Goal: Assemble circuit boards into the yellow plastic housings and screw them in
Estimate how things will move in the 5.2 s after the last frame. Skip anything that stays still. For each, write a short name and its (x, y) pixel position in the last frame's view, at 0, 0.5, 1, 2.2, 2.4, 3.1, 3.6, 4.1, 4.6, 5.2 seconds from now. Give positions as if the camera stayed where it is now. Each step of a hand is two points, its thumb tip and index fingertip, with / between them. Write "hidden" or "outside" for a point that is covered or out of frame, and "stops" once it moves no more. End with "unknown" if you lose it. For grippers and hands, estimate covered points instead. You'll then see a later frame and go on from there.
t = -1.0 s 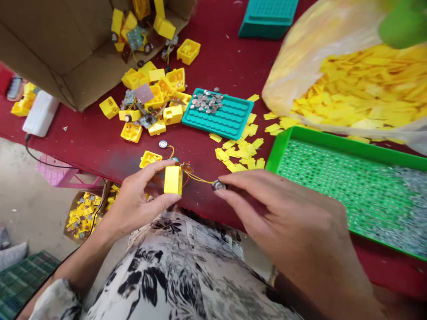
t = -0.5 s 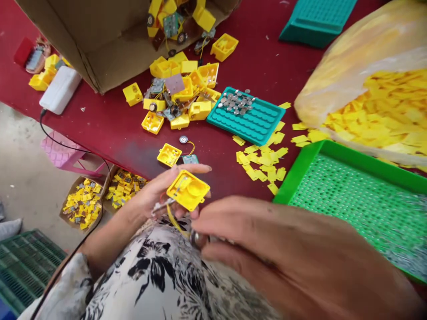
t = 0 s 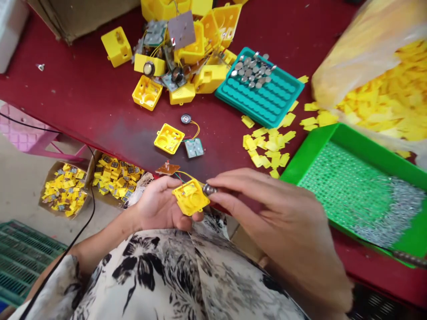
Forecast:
yellow plastic housing: (191, 197) (198, 192) (202, 188) (199, 185) (200, 183) (202, 173) (199, 177) (204, 186) (206, 197) (197, 183)
circuit board with wired speaker: (167, 169) (189, 163) (189, 161) (189, 159) (188, 157) (192, 150) (197, 151) (205, 152) (216, 164) (211, 152)
left hand: (184, 183)/(205, 199) (197, 173)/(207, 171) (214, 182)/(211, 169) (215, 183)/(212, 169) (212, 180)/(208, 167) (209, 181)/(209, 163) (210, 189)/(208, 164) (227, 193)/(215, 171) (226, 207)/(220, 183) (204, 190)/(209, 163)
right hand: (213, 189)/(207, 185) (211, 194)/(209, 197) (221, 197)/(208, 197) (211, 193)/(206, 197) (212, 192)/(207, 199) (212, 183)/(210, 181) (211, 189)/(205, 184) (251, 181)/(246, 174) (239, 139)/(214, 155) (205, 139)/(206, 147)

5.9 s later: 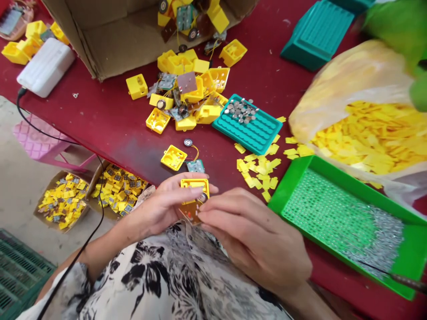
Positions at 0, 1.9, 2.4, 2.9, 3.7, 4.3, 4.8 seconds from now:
yellow plastic housing: (195, 189) (209, 188) (217, 188) (228, 192) (226, 194) (220, 188) (221, 188)
circuit board with wired speaker: (190, 211) (203, 216) (206, 217) (219, 218) (229, 210) (227, 188) (232, 197)
left hand: (204, 188)/(207, 179) (227, 202)/(221, 174) (229, 204)/(230, 175) (233, 194)/(239, 175) (227, 202)/(240, 184) (243, 210)/(230, 178) (231, 204)/(235, 177)

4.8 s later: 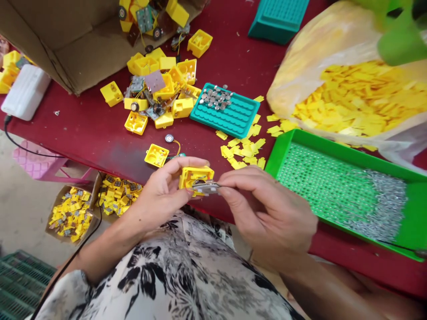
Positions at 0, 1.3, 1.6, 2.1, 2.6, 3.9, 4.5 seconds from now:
yellow plastic housing: (196, 180) (202, 187) (203, 187) (205, 190) (205, 191) (197, 185) (200, 192)
left hand: (207, 194)/(207, 168) (214, 202)/(217, 171) (213, 203)/(216, 170) (210, 211)/(222, 175) (205, 209)/(214, 177) (201, 189)/(209, 164) (203, 189)/(208, 178)
right hand: (219, 184)/(218, 191) (217, 186)/(211, 188) (217, 186)/(209, 188) (213, 184)/(208, 195) (215, 186)/(207, 193) (214, 194)/(202, 188) (215, 199)/(207, 193)

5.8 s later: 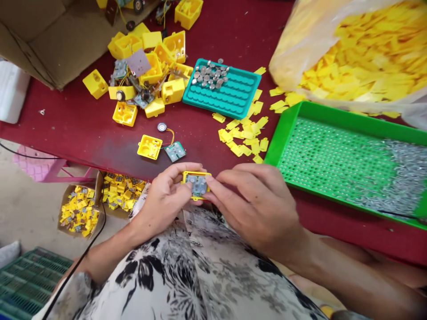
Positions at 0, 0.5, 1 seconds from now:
yellow plastic housing: (197, 185) (205, 170) (233, 166)
circuit board with wired speaker: (197, 185) (205, 169) (233, 166)
left hand: (197, 184)/(201, 170) (204, 165)/(207, 151) (240, 159)/(238, 146)

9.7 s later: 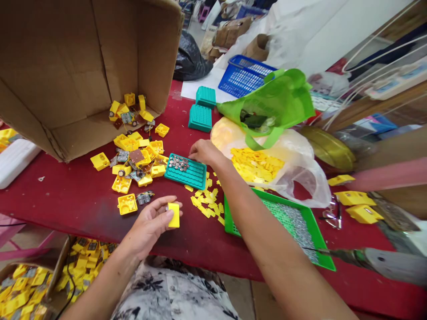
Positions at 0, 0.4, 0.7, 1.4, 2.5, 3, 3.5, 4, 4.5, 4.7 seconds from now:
yellow plastic housing: (173, 214) (170, 213) (168, 209) (171, 214) (174, 217) (175, 216) (173, 223) (176, 220) (169, 199) (166, 203)
left hand: (177, 210)/(176, 199) (173, 207)/(173, 198) (166, 203)/(172, 195) (170, 210)/(172, 200) (175, 212)/(176, 203) (175, 211)/(177, 203) (172, 207)/(182, 217) (180, 210)/(182, 211) (173, 199)/(172, 187) (163, 196)/(168, 190)
right hand: (187, 157)/(191, 155) (183, 158)/(188, 152) (191, 156)/(190, 156) (176, 205)/(170, 205) (179, 211)/(177, 216) (180, 211)/(175, 214) (184, 214)/(175, 222) (186, 213)/(180, 217) (192, 200)/(187, 201) (191, 211)/(186, 213)

